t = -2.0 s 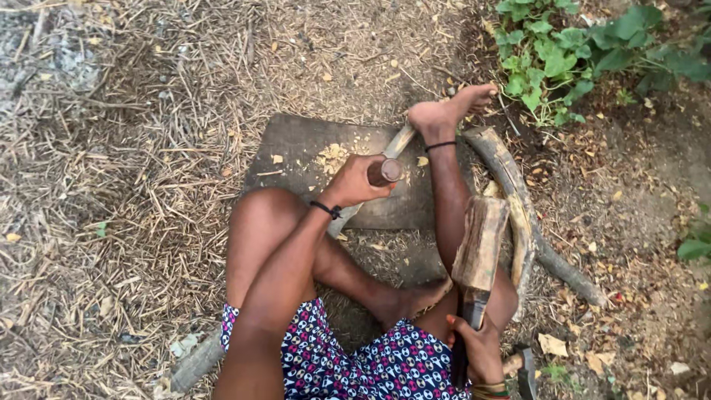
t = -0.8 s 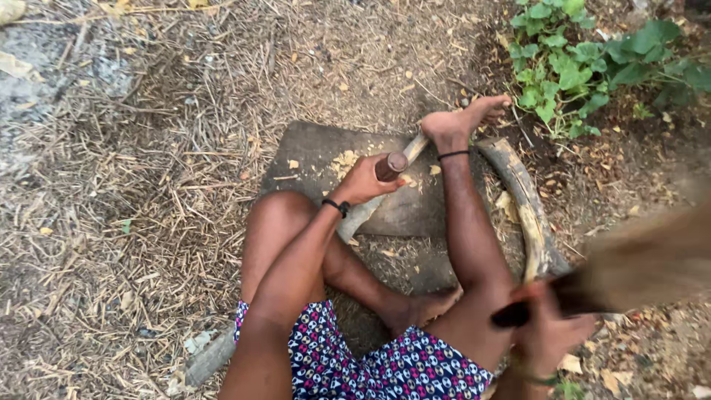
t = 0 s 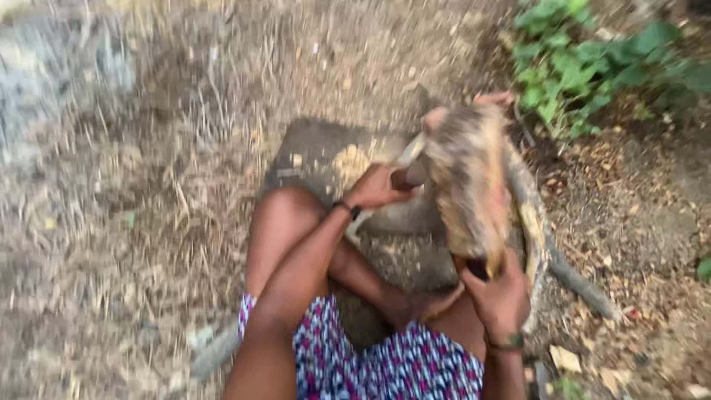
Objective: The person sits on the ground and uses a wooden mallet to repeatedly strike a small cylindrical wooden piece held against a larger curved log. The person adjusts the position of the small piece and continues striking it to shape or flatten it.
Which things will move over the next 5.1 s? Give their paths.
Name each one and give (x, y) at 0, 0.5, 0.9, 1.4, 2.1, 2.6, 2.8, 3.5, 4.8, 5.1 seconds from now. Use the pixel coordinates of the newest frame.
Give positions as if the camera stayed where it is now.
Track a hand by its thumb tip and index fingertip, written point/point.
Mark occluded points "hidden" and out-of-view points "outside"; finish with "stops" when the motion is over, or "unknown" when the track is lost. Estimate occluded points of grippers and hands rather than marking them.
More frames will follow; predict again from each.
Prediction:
wooden mallet: (471, 206) (672, 257) (457, 200) (677, 310) (466, 218) (683, 297) (635, 238) (472, 258) (479, 330) (479, 330)
wooden-handled chisel: (402, 179) (400, 182) (400, 178) (401, 183) (401, 183) (400, 186) (402, 185) (368, 148) (506, 318) outside
left hand: (416, 196)/(413, 177) (414, 199)/(408, 183) (413, 196)/(411, 175) (414, 203)/(410, 186) (411, 202)/(410, 183) (411, 204)/(407, 188) (413, 202)/(410, 183) (387, 161)/(383, 151) (541, 346)/(529, 322) outside
right hand: (463, 268)/(490, 257) (656, 244)/(677, 238) (460, 266)/(495, 224) (501, 190)/(529, 177) (461, 279)/(488, 268) (684, 283)/(698, 281) (514, 260)/(565, 232) (459, 317)/(475, 307) (484, 359)/(537, 344) (493, 377)/(503, 348)

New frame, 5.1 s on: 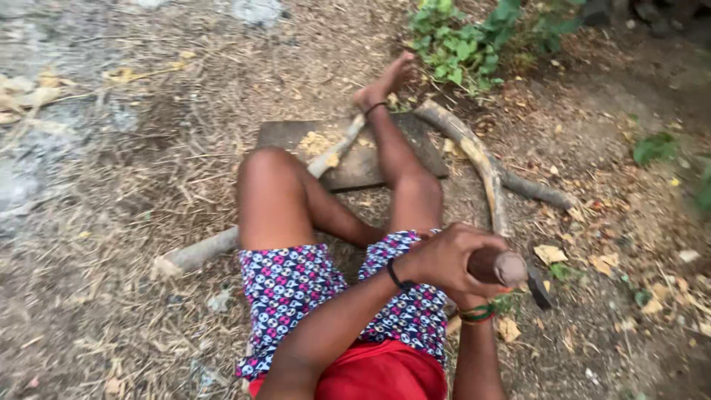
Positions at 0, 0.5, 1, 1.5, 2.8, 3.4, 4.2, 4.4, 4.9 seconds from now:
wooden-handled chisel: (487, 267) (464, 275) (467, 243) (461, 237) (464, 246) (453, 242) (452, 243) (447, 235) (413, 212)
long pale grey branch: (313, 170) (313, 170) (321, 178) (308, 209) (305, 194) (296, 198) (288, 208) (279, 208) (283, 224)
left hand: (501, 292)/(506, 256) (210, 180)/(198, 171) (230, 242)/(221, 239) (243, 274)/(234, 271) (223, 253)/(219, 249) (219, 255)/(216, 258) (220, 261)/(216, 265) (213, 264)/(211, 271) (213, 279)/(211, 278)
right hand: (440, 252)/(442, 231) (418, 263)/(410, 258) (449, 239)/(437, 248) (442, 234)/(432, 242) (440, 245)/(431, 255) (433, 241)/(423, 249) (430, 238)/(422, 245) (426, 235)/(418, 241) (389, 219)/(384, 227)

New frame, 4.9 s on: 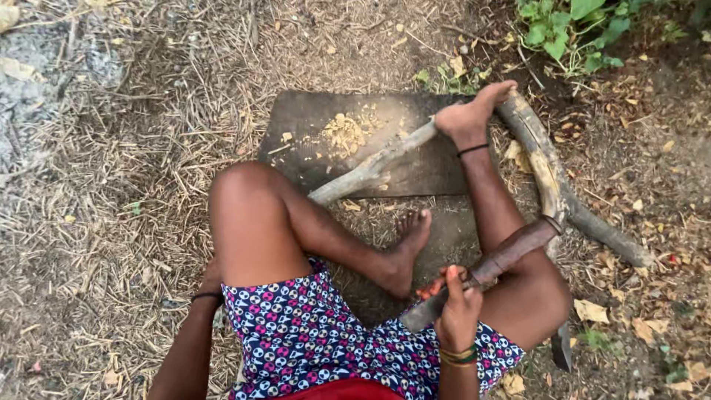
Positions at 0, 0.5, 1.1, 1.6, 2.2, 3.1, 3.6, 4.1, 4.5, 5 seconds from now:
wooden-handled chisel: (487, 270) (493, 251) (496, 275) (472, 284) (472, 269) (417, 180) (388, 137) (359, 133) (389, 142) (377, 150)
long pale grey branch: (319, 197) (305, 205) (310, 190) (322, 191) (321, 200) (349, 196) stops
left hand: (239, 254)/(237, 247) (225, 253)/(231, 254) (231, 252)/(242, 253) (239, 258)/(246, 260) (238, 275)/(235, 273) (438, 195)/(429, 170) (415, 147)/(397, 126) (385, 139)/(372, 125) (418, 147)/(403, 124) (403, 160)/(388, 143)
right hand: (453, 269)/(443, 274) (458, 245)/(454, 243) (461, 269)/(456, 268) (437, 288)/(435, 289) (437, 269)/(436, 272) (465, 162)/(487, 151) (500, 81)/(494, 98) (509, 86)/(504, 101) (437, 90)/(507, 89) (504, 84)/(505, 99)

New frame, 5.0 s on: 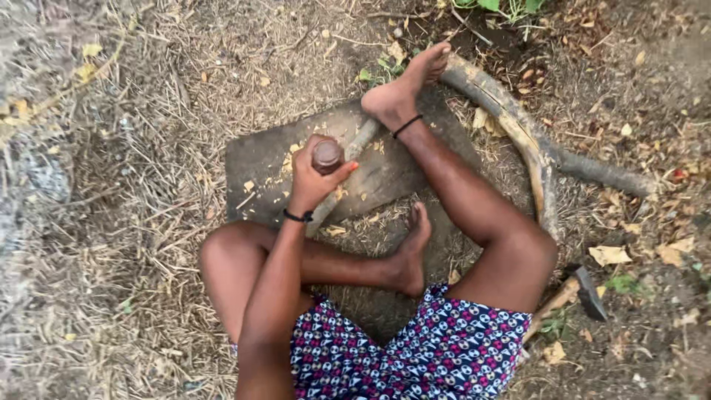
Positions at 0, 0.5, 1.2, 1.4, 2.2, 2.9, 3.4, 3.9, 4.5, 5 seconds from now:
wooden-handled chisel: (325, 161) (297, 159) (306, 155) (313, 154) (333, 158) (319, 160) (332, 150) (303, 150) (317, 151) (315, 148)
metal-headed hammer with wooden handle: (558, 300) (558, 300) (558, 300) (558, 300) (558, 300) (548, 302) (547, 310) (536, 297) stops
left hand: (354, 164)/(335, 151) (318, 151)/(308, 146) (327, 152)/(316, 147) (336, 153)/(326, 148) (357, 162)/(340, 142) (349, 161)/(330, 152) (360, 154)/(342, 143) (323, 143)/(314, 141) (341, 157)/(326, 136) (338, 150)/(329, 144)
right hand: (436, 54)/(445, 66) (403, 55)/(454, 60) (402, 65)/(457, 49) (439, 56)/(449, 65) (434, 53)/(443, 69) (419, 46)/(443, 62) (385, 63)/(449, 53) (429, 44)/(441, 57) (420, 55)/(427, 69) (418, 57)/(449, 60)

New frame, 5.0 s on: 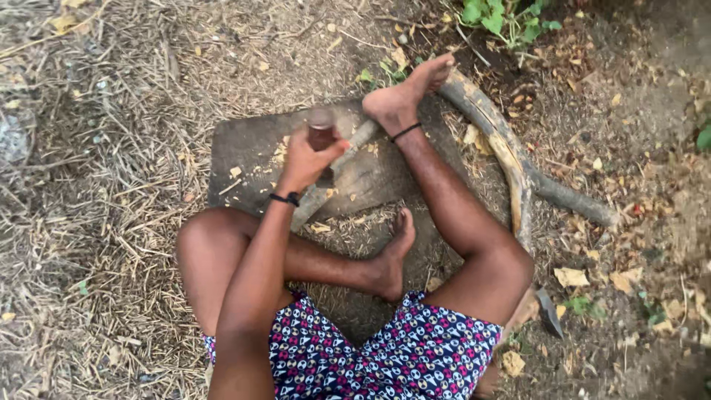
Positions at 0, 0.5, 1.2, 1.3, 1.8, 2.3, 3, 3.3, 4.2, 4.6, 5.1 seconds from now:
wooden mallet: hidden (677, 342) (536, 183) (610, 187) (415, 163) (445, 231) (625, 252) (686, 269) (497, 233) (644, 282) (589, 235)
wooden-handled chisel: (321, 139) (366, 154) (377, 149) (370, 145) (351, 144) (310, 144) (379, 152) (373, 146) (275, 127) (331, 136) (393, 137)
left hand: (346, 144)/(335, 137) (382, 170)/(373, 152) (391, 165)/(382, 140) (387, 160)/(376, 135) (366, 161)/(362, 130) (334, 143)/(322, 137) (393, 164)/(385, 143) (388, 160)/(380, 139) (296, 117)/(285, 119) (357, 139)/(349, 122) (404, 154)/(396, 130)
right hand: (434, 62)/(460, 70) (436, 70)/(444, 78) (495, 250)/(517, 226) (533, 235)/(548, 228) (429, 226)/(449, 200) (435, 283)/(440, 275) (432, 57)/(452, 76) (438, 52)/(456, 62) (458, 278)/(490, 259) (439, 52)/(447, 65) (419, 51)/(446, 72)

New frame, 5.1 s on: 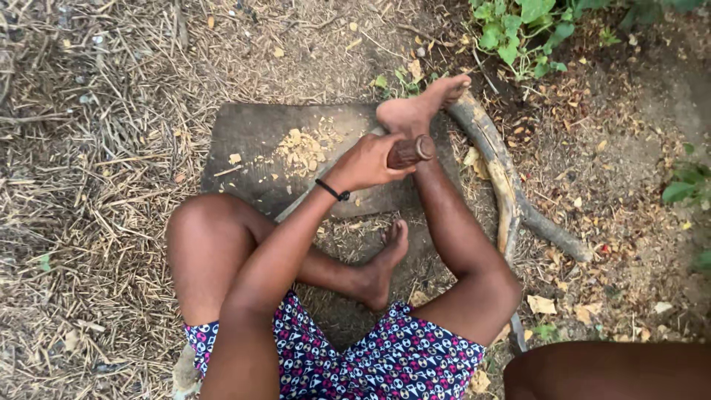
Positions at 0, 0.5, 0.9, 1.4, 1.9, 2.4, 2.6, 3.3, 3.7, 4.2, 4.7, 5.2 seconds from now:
wooden mallet: (576, 270) (529, 217) (510, 209) (490, 201) (516, 263) (605, 312) (625, 341) (502, 257) (436, 211) (634, 345) (422, 193) (438, 247)
wooden-handled chisel: (402, 154) (400, 159) (395, 156) (401, 168) (319, 135) (364, 159) (366, 158) (382, 172) (371, 174) (373, 172) (359, 157) (337, 149)
left hand: (411, 173)/(405, 147) (409, 178)/(401, 154) (403, 178)/(397, 156) (403, 181)/(402, 156) (350, 139)/(341, 142) (382, 171)/(374, 154) (384, 173)/(376, 155) (389, 191)/(388, 171) (377, 196)/(388, 166) (380, 195)/(382, 171) (368, 188)/(373, 161) (353, 165)/(349, 141)
right hand: (431, 72)/(452, 96) (476, 272)/(498, 255) (410, 81)/(455, 92) (463, 265)/(499, 243) (471, 309)/(479, 306) (392, 95)/(465, 71) (411, 80)/(467, 83) (442, 63)/(461, 83) (434, 257)/(470, 225) (454, 65)/(456, 84) (418, 262)/(447, 241) (412, 298)/(420, 294)

